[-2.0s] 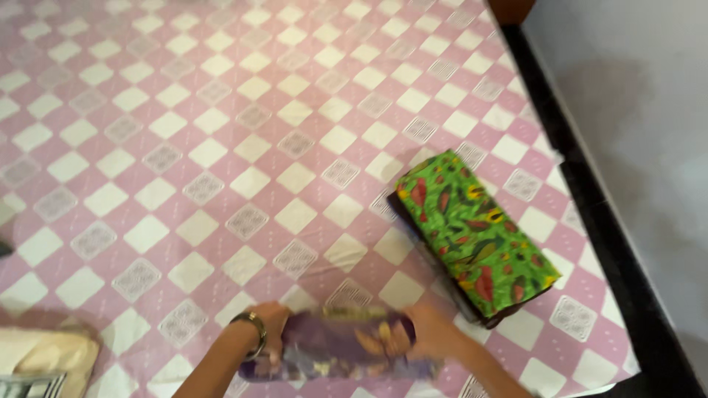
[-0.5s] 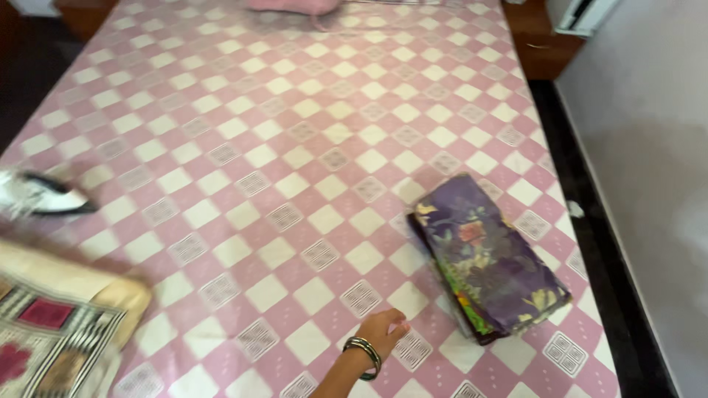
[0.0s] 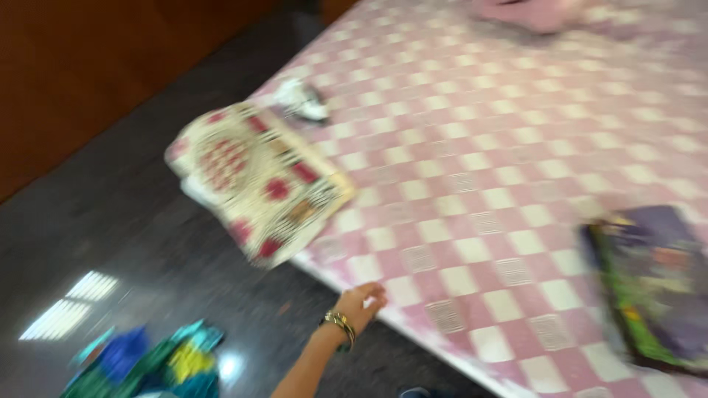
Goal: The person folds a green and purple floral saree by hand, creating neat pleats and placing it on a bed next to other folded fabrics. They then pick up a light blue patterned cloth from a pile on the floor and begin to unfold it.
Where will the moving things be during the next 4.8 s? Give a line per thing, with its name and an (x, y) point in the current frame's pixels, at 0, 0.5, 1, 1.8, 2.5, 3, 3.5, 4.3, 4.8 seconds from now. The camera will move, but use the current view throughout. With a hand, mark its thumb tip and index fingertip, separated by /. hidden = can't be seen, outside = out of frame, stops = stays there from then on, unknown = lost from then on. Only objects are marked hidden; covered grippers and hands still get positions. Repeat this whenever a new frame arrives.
light blue patterned cloth: hidden outside outside outside (106, 317) outside outside outside outside
left hand: (383, 301)/(382, 293) (197, 376)/(194, 371) outside (173, 378)/(172, 379) (144, 352)/(144, 348) (119, 251)/(117, 253) (77, 237)/(63, 236) (63, 258)/(45, 252) outside
right hand: (458, 300)/(457, 275) (248, 341)/(249, 335) (223, 331)/(224, 332) (195, 337)/(197, 338) (225, 324)/(224, 322) (136, 253)/(130, 250) (60, 193)/(59, 203) (199, 193)/(194, 192) (150, 104)/(125, 96)

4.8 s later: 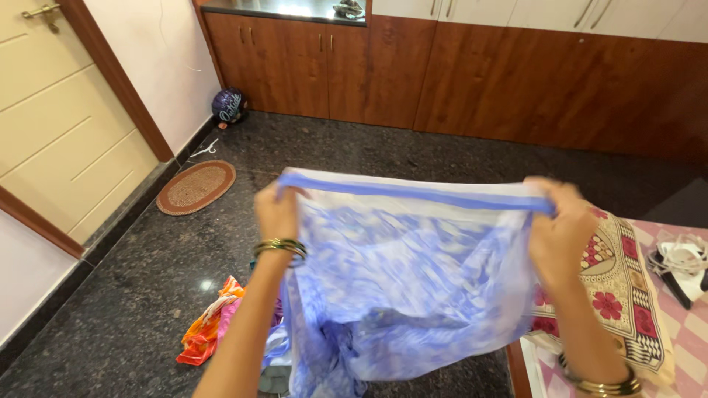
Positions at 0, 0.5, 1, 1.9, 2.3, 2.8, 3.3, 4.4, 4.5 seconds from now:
light blue patterned cloth: (398, 282) (364, 274) (346, 316) (326, 299) (311, 291) (353, 275) (359, 334) (347, 294) (355, 290)
left hand: (293, 178)/(306, 192) (294, 189)/(300, 199) (389, 253)/(387, 227) (284, 190)/(270, 220) (185, 187)/(189, 223) (215, 186)/(233, 212) (408, 234)/(407, 230) (420, 241)/(424, 234) (416, 249)/(414, 235)
right hand: (543, 203)/(532, 183) (524, 216)/(517, 213) (401, 221)/(400, 228) (382, 271)/(379, 252) (468, 257)/(462, 249) (567, 176)/(561, 163) (401, 248)/(394, 225) (410, 243)/(403, 228) (424, 230)/(415, 232)

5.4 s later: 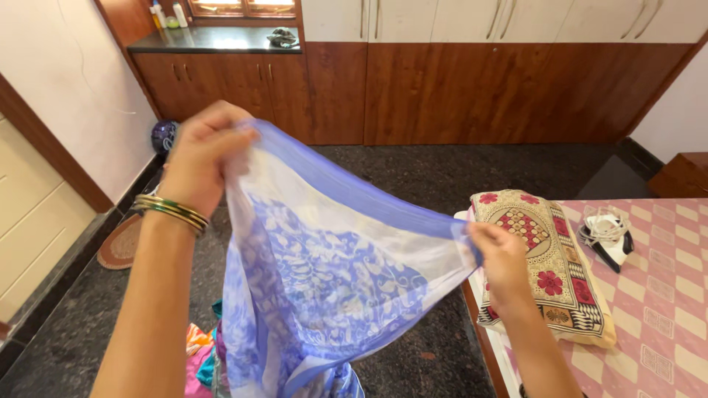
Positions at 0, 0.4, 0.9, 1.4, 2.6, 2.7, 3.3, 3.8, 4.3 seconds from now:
light blue patterned cloth: (326, 271) (343, 315) (311, 283) (332, 273) (340, 303) (346, 299) (364, 311) (338, 325) (361, 293)
left hand: (248, 137)/(249, 135) (378, 219)/(381, 216) (219, 257)/(212, 246) (200, 203)/(192, 173) (347, 264)/(342, 267) (331, 260)/(329, 260) (293, 261)/(299, 265) (364, 260)/(350, 249) (239, 281)/(245, 281)
right hand: (481, 229)/(471, 228) (385, 233)/(381, 215) (430, 184)/(419, 189) (554, 202)/(539, 206) (406, 200)/(398, 198) (426, 189)/(419, 184) (517, 205)/(518, 195) (402, 215)/(392, 223) (550, 182)/(535, 183)

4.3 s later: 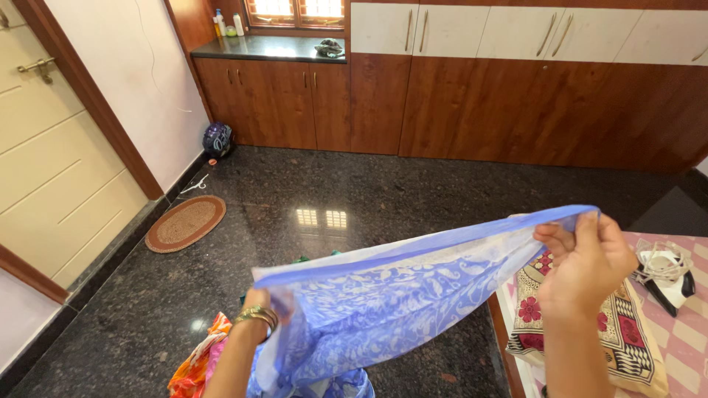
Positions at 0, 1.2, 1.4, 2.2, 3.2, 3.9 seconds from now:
light blue patterned cloth: (382, 310) (378, 326) (398, 321) (351, 346) (356, 341) (392, 315)
left hand: (268, 282)/(273, 283) (376, 272)/(361, 276) (308, 273)/(314, 261) (400, 253)/(390, 248) (397, 232)/(384, 235) (296, 251)/(300, 247)
right hand: (592, 215)/(575, 215) (482, 237)/(476, 226) (606, 227)/(599, 224) (401, 258)/(397, 241) (425, 264)/(431, 243) (583, 240)/(579, 239)

